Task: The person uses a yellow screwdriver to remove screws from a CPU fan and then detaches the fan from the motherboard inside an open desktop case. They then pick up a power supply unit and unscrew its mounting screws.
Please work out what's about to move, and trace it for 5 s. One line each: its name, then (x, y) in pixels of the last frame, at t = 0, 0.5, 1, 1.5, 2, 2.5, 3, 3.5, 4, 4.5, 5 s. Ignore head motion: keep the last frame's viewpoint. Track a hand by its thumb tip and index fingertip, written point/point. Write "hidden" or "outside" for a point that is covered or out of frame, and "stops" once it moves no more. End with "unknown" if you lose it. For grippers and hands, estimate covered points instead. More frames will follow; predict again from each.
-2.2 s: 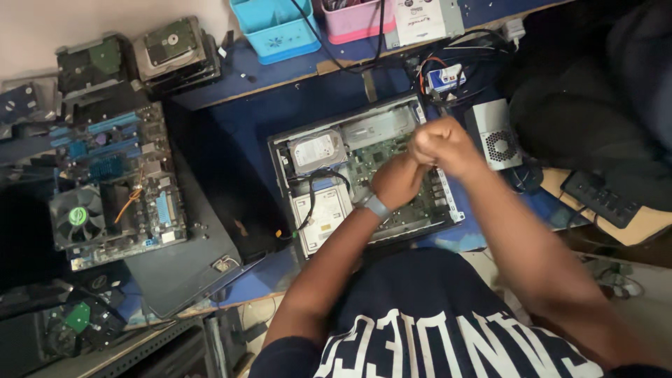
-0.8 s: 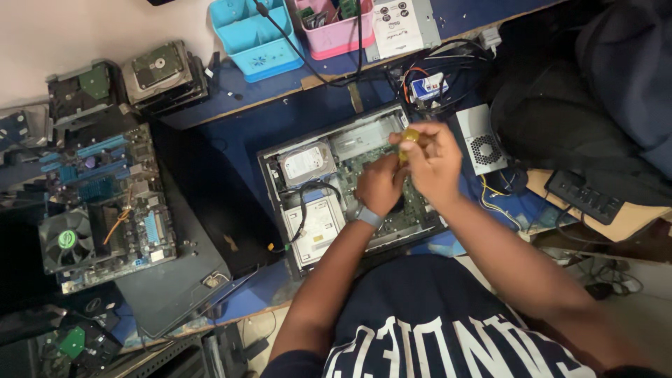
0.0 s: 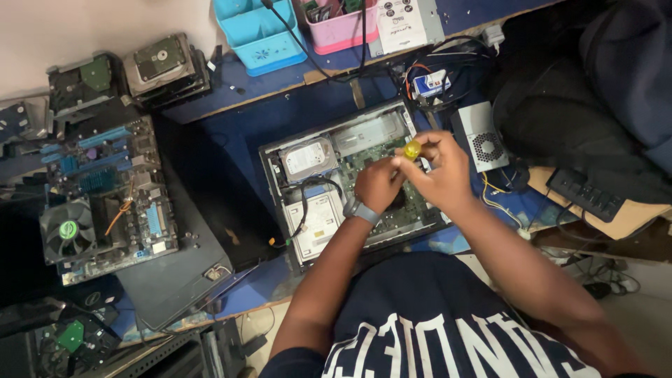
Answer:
yellow screwdriver: (410, 154) (417, 151) (426, 157) (434, 168) (434, 188) (433, 192) (430, 199) (426, 206) (411, 204) (405, 200) hidden
left hand: (405, 171)/(402, 162) (408, 172)/(404, 164) (412, 173)/(406, 164) (423, 187)/(424, 177) (424, 205)/(425, 194) (422, 205)/(422, 195) (417, 213)/(420, 205) (413, 216)/(414, 203) (411, 210)/(409, 204) (398, 213)/(396, 207) (403, 218)/(403, 208)
right hand: (401, 157)/(411, 136) (402, 157)/(411, 137) (407, 159)/(427, 141) (430, 180)/(431, 148) (434, 195)/(436, 165) (430, 202)/(430, 172) (419, 201)/(436, 213) (404, 202)/(418, 200) (393, 212)/(405, 204) (400, 204)/(409, 196) (391, 204)/(394, 206)

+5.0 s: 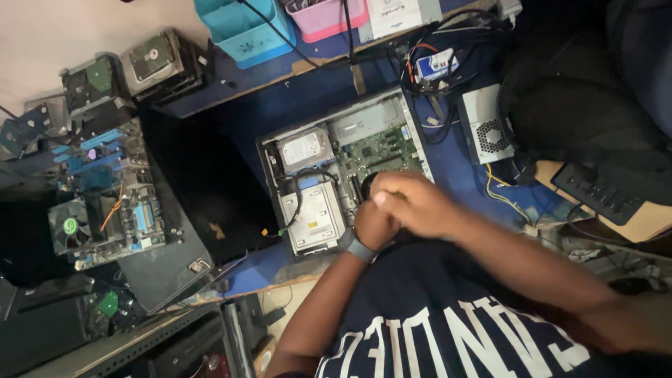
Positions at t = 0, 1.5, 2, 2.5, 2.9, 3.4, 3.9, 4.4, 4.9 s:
yellow screwdriver: hidden hidden (397, 196) (394, 185) (396, 195) (415, 204) (424, 228) (416, 250) (445, 230)
left hand: (405, 208)/(406, 197) (405, 211)/(403, 202) (405, 207)/(402, 195) (400, 200)/(395, 194) (402, 209)/(406, 193) (413, 205)/(403, 199) (408, 222)/(422, 209) (409, 235)/(422, 216) (421, 224)/(426, 211)
right hand: (376, 200)/(382, 201) (379, 190)/(397, 204) (364, 206)/(383, 193) (382, 199)/(386, 184) (386, 210)/(389, 187) (404, 227)/(399, 193) (431, 248)/(415, 216) (422, 252)/(408, 229) (427, 242)/(425, 202)

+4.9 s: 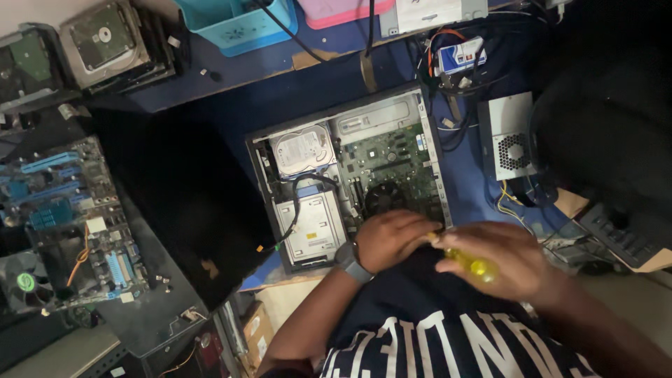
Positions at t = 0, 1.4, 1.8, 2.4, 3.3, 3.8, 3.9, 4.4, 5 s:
yellow screwdriver: (458, 257) (382, 177) (380, 175) (376, 171) (383, 166) (379, 161) (380, 162) (322, 214) (315, 216)
black CPU fan: (384, 200) (384, 200) (384, 200) (384, 200) (384, 200) (384, 200) (384, 200) (396, 172) (395, 170)
left hand: (428, 238)/(435, 225) (377, 190)/(377, 177) (378, 189)/(377, 177) (392, 168)/(388, 160) (403, 157)/(395, 151) (397, 156)/(395, 150) (394, 162)/(397, 152) (341, 191)/(347, 184) (335, 199)/(338, 189)
right hand: (441, 275)/(445, 238) (367, 200)/(361, 162) (352, 180)/(384, 188) (383, 189)/(352, 151) (371, 193)/(380, 175) (373, 212)/(365, 166) (385, 189)/(385, 161) (402, 195)/(392, 149) (403, 191)/(391, 149)

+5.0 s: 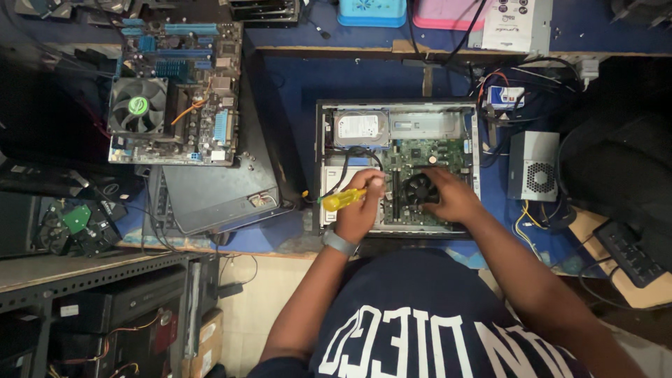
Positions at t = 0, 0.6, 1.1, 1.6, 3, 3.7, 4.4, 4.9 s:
yellow screwdriver: (354, 195) (394, 162) (394, 160) (401, 157) (429, 153) (425, 162) (326, 222) (337, 234)
black CPU fan: (421, 189) (426, 197) (426, 200) (426, 200) (426, 198) (425, 196) (490, 179) hidden
left hand: (379, 183)/(382, 177) (413, 163)/(414, 163) (414, 164)/(415, 164) (417, 165)/(417, 158) (426, 169)/(431, 164) (427, 176)/(416, 167) (375, 193)/(373, 182) (373, 205)/(376, 200)
right hand: (424, 209)/(424, 169) (426, 216)/(427, 178) (425, 221)/(428, 179) (425, 221)/(428, 181) (426, 216)/(428, 177) (424, 214)/(427, 176) (477, 199)/(508, 155) unknown

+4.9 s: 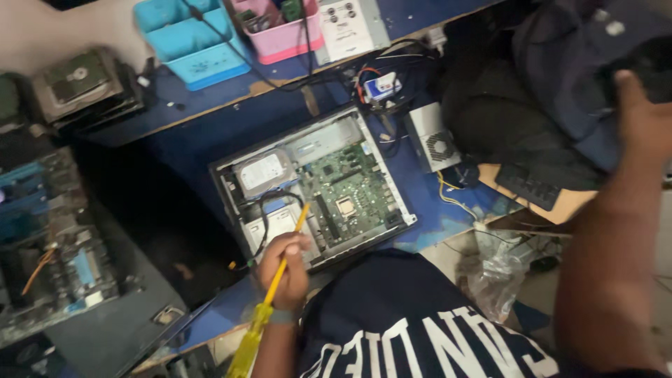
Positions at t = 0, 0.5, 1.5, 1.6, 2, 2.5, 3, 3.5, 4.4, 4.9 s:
yellow screwdriver: (272, 291) (296, 300) (293, 253) (290, 246) (278, 234) (286, 266) (285, 292) (304, 298) (366, 247) (398, 212)
open desktop computer case: (311, 191) (311, 191) (295, 172) (292, 167) (283, 153) stops
silver power supply unit: (433, 136) (433, 136) (433, 136) (433, 136) (433, 136) (429, 133) (427, 166) (418, 227) (379, 239) (379, 239)
left hand: (294, 245)/(296, 238) (303, 253)/(305, 242) (295, 229)/(293, 222) (292, 222)/(290, 215) (280, 208)/(278, 201) (286, 233)/(281, 228) (279, 254)/(277, 250) (311, 259)/(309, 255) (375, 229)/(370, 218) (392, 219)/(393, 208)

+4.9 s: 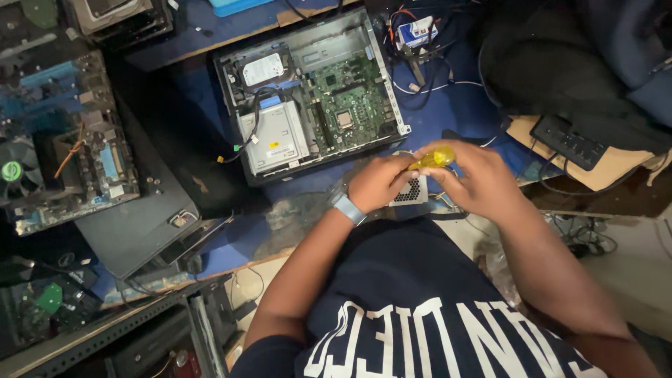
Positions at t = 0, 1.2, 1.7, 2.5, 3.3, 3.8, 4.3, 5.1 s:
yellow screwdriver: (422, 163) (413, 157) (420, 159) (433, 159) (406, 152) (414, 150) (405, 160) (396, 162)
silver power supply unit: (403, 190) (403, 190) (392, 189) (396, 188) (396, 185) (395, 187) (390, 189) (384, 192)
left hand: (415, 174)/(417, 163) (403, 173)/(402, 163) (385, 192)/(384, 180) (387, 190)/(385, 182) (389, 186)/(384, 177) (387, 185)/(383, 177) (381, 184)/(378, 174) (376, 191)/(372, 182)
right hand: (425, 171)/(424, 150) (411, 165)/(402, 144) (419, 161)/(411, 167) (456, 128)/(430, 156) (434, 132)/(407, 146) (458, 118)/(423, 135) (427, 140)/(397, 162) (402, 170)/(390, 155)

